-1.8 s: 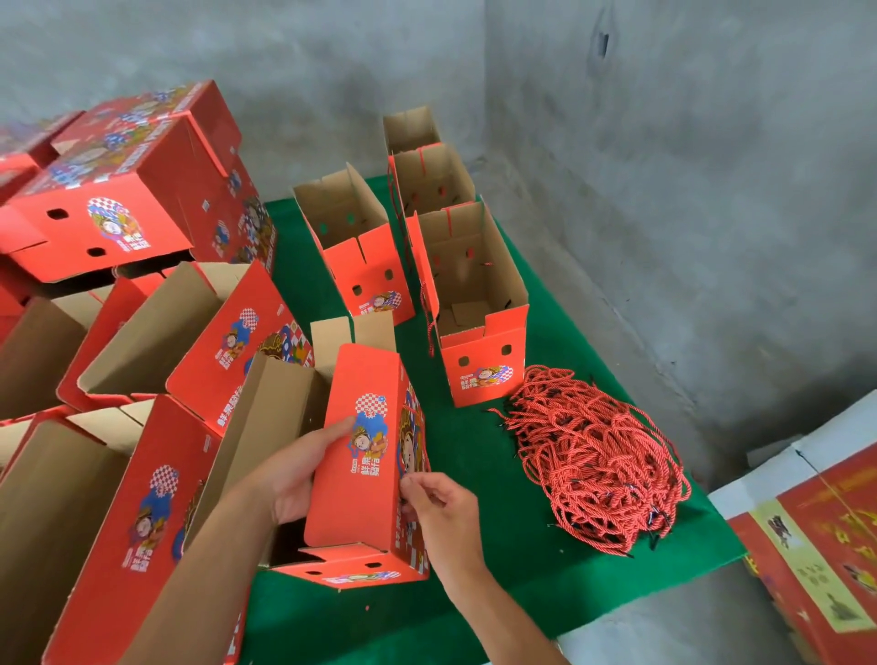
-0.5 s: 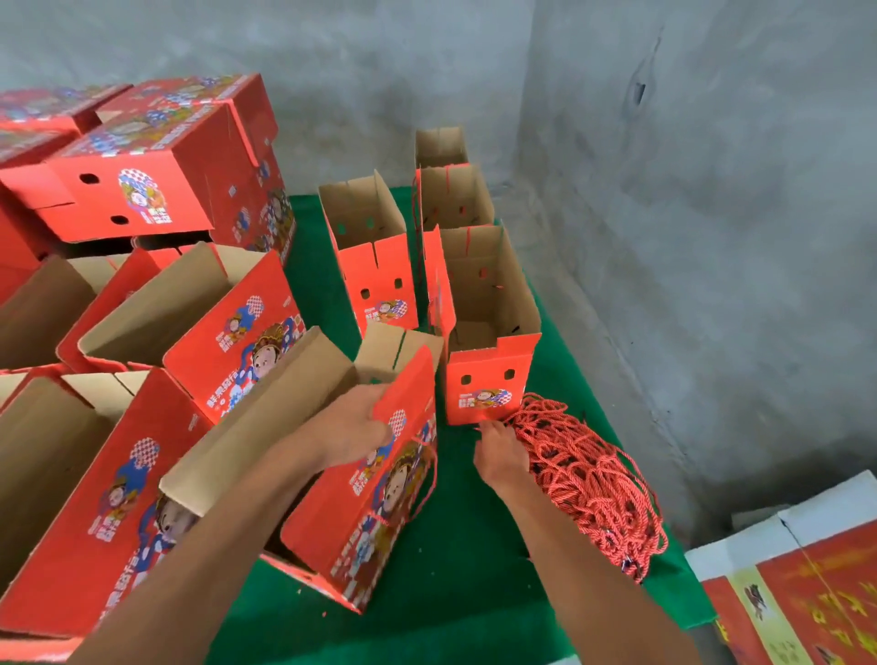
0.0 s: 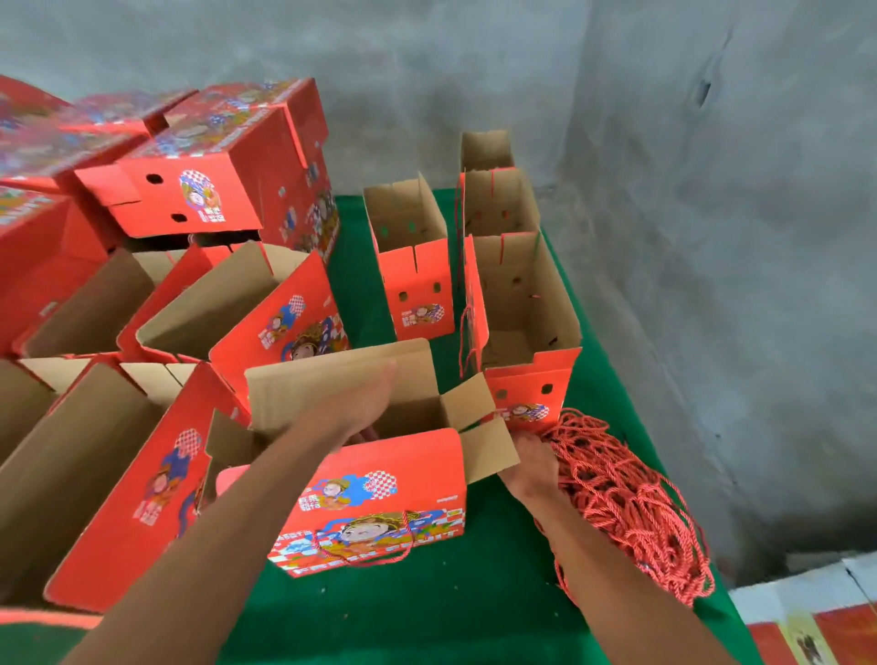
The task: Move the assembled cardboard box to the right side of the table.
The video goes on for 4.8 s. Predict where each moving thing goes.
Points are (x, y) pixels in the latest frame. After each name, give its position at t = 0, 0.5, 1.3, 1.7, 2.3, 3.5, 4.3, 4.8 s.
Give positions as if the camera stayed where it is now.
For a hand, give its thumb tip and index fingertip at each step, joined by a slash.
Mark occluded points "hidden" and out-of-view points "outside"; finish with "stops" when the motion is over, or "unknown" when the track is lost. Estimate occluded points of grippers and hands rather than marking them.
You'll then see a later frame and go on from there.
red cardboard box with splayed flaps: (361, 475) (358, 469) (335, 462) (339, 468) (341, 473) (312, 462) (312, 462) (328, 461)
red rope handle: (395, 528) (335, 559) hidden hidden hidden hidden hidden hidden
red rope handle: hidden (517, 462) (497, 476) (493, 476) (492, 473) (410, 366) (399, 460) (426, 457)

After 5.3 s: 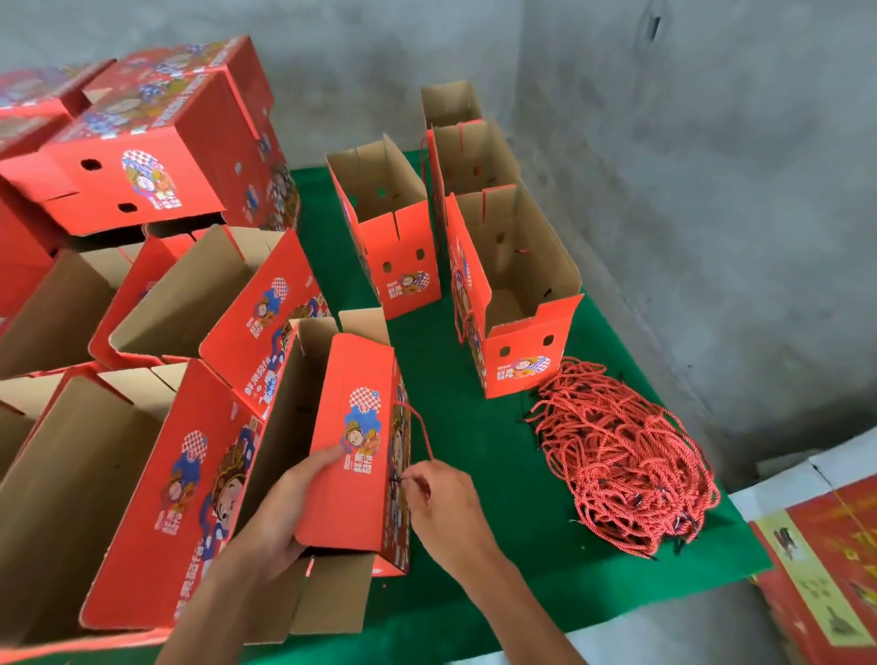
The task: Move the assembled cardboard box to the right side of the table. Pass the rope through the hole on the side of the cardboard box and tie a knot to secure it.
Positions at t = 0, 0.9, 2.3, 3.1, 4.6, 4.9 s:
red cardboard box with splayed flaps: (340, 459) (362, 441) (398, 285) (394, 274) stops
open red fruit box: (123, 500) (123, 500) (123, 500) (128, 504) (325, 510) (324, 509)
small open red fruit box: (386, 226) (386, 226) (364, 167) (363, 151) stops
red rope handle: (425, 433) (438, 447) hidden hidden hidden hidden
left hand: (348, 448)/(361, 452) (417, 462)/(434, 451) (376, 339)/(376, 308) (213, 413)/(207, 419) (402, 422)/(406, 442) (405, 441)/(401, 449)
right hand: (409, 472)/(401, 478) (443, 456)/(443, 479) (404, 392)/(412, 350) (527, 435)/(521, 420) (406, 442)/(408, 468) (404, 447)/(402, 460)

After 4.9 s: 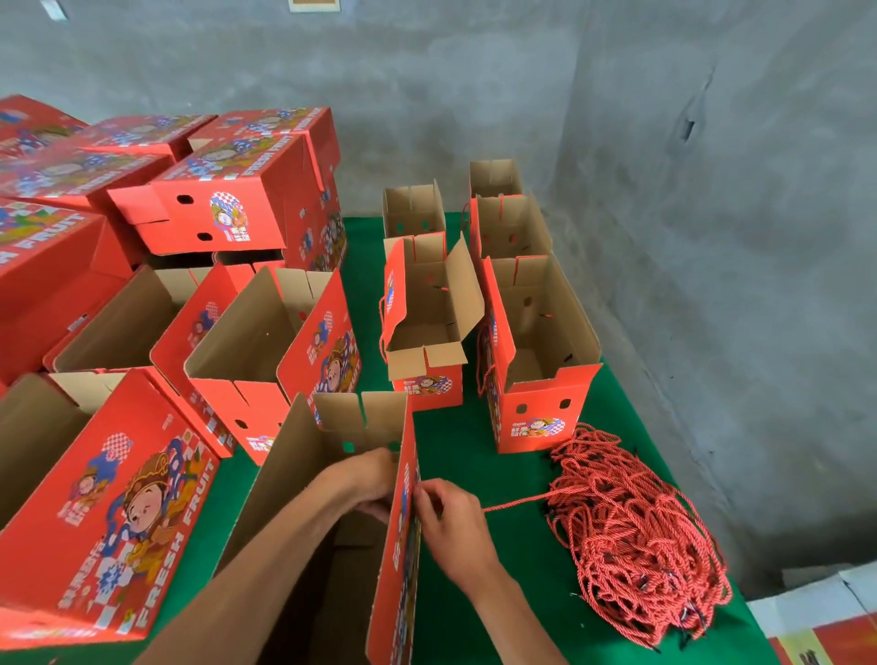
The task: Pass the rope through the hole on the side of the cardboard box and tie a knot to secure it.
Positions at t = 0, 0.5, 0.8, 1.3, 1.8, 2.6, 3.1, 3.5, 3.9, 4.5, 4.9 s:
open red fruit box: (336, 535) (331, 523) (331, 523) (331, 523) (336, 536) (332, 531) (330, 535) (334, 534) (339, 533) (393, 505) (402, 485)
red rope handle: (510, 505) (445, 430) (425, 460) (455, 475) (445, 495) (429, 504) (432, 515) (431, 516) (430, 515) outside (372, 569)
red rope handle: hidden hidden hidden hidden hidden hidden hidden hidden hidden (572, 474) (529, 458)
left hand: (418, 482)/(413, 489) (420, 351)/(424, 391) (474, 370)/(483, 383) (441, 400)/(440, 350) (426, 459)/(408, 416) (383, 451)/(394, 492) (390, 503)/(394, 542) unknown
right hand: (416, 488)/(412, 500) (450, 349)/(445, 348) (479, 308)/(461, 289) (447, 371)/(445, 387) (426, 479)/(426, 493) (408, 561)/(409, 583) (396, 556)/(403, 595) (407, 547)/(393, 596) (432, 539)/(425, 575) (572, 486)/(568, 481) (497, 452)/(489, 461)

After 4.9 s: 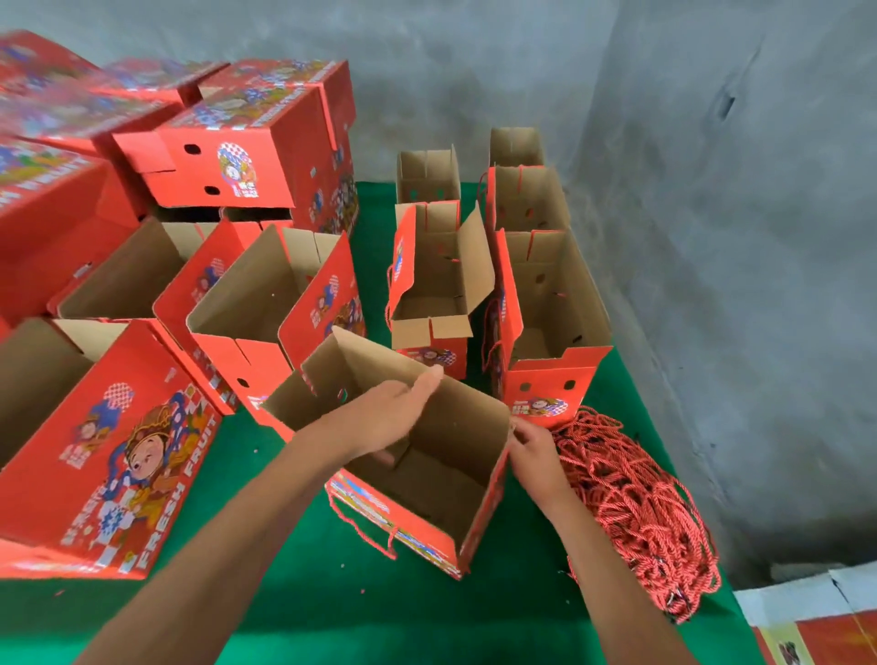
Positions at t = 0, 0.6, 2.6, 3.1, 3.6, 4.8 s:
open red fruit box: (395, 452) (304, 472) (296, 468) (297, 466) (299, 465) (293, 455)
red rope handle: (528, 436) (453, 439) (394, 525) (385, 523) (426, 513) (447, 402)
left hand: (446, 367)/(426, 395) (380, 429)/(386, 420) (401, 383)/(399, 427) unknown
right hand: (496, 429)/(487, 436) (467, 430)/(466, 450) (398, 446)/(388, 456) (389, 445)/(385, 450) (410, 406)/(399, 451) (471, 331)/(456, 330)

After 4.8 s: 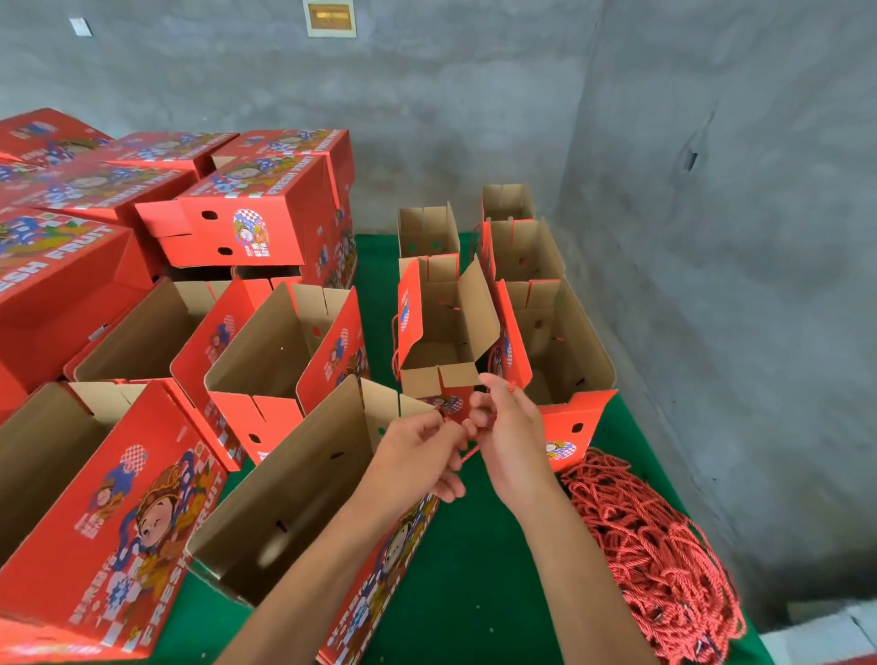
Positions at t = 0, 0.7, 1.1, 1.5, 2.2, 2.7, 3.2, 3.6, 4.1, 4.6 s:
red cardboard box with splayed flaps: (441, 337) (441, 337) (441, 337) (441, 337) (441, 337) (441, 337) (441, 337) (441, 337) (441, 337) (430, 280)
open red fruit box: (322, 514) (326, 522) (331, 514) (328, 513) (333, 511) (331, 512) (381, 506) (438, 481) (444, 474) (437, 411)
small open red fruit box: (428, 232) (428, 232) (428, 232) (428, 232) (428, 232) (428, 232) (428, 232) (428, 232) (428, 232) (426, 211)
red rope handle: (469, 452) (448, 511) (417, 535) (422, 517) (420, 507) (417, 491) (454, 490) hidden hidden hidden
left hand: (457, 427)/(460, 449) (437, 450)/(424, 426) (374, 465)/(386, 520) (378, 453)/(391, 504) (381, 552)/(374, 559) (398, 543)/(390, 526) (447, 480)/(453, 489) (499, 438)/(496, 454) (499, 418)/(508, 456) (480, 422)/(485, 411)
right hand: (488, 382)/(473, 381) (447, 432)/(440, 433) (391, 573)/(383, 574) (386, 568)/(382, 570) (387, 560)/(383, 569) (416, 539)/(405, 566) (483, 519)/(466, 550) (505, 512)/(495, 489) (435, 586)/(496, 498) (450, 485)/(486, 468)

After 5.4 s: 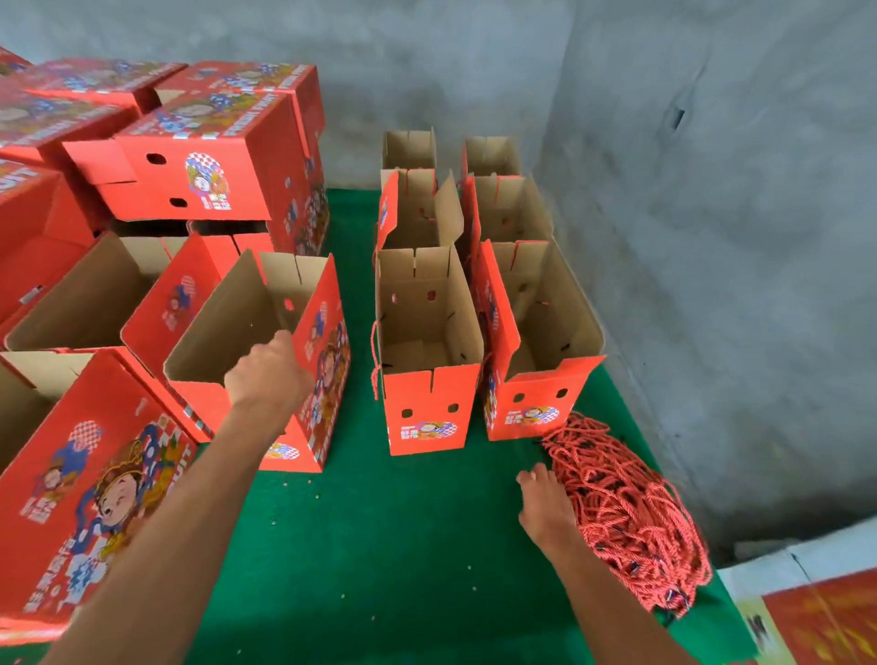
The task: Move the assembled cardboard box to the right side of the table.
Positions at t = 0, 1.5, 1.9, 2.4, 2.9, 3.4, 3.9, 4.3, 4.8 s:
open red fruit box: (263, 357) (297, 562) (303, 567) (300, 559) (299, 569) (308, 560) stops
red rope handle: hidden (448, 529) (444, 533) (435, 536) (409, 488) (439, 429) (431, 452) (423, 507) (425, 517)
left hand: (299, 371)/(284, 359) (358, 491)/(377, 491) (399, 442)/(402, 469) (392, 485)/(379, 482) (376, 460)/(370, 477) (435, 372)/(458, 402) (411, 409)/(411, 412) (427, 422)/(425, 413) (392, 446)/(394, 474)
right hand: (527, 505)/(523, 470) (388, 477)/(380, 485) (391, 477)/(392, 500) (392, 480)/(387, 495) (408, 455)/(401, 492) (467, 326)/(450, 326) (450, 379)/(472, 408) (432, 413)/(424, 394) (418, 481)/(415, 495)

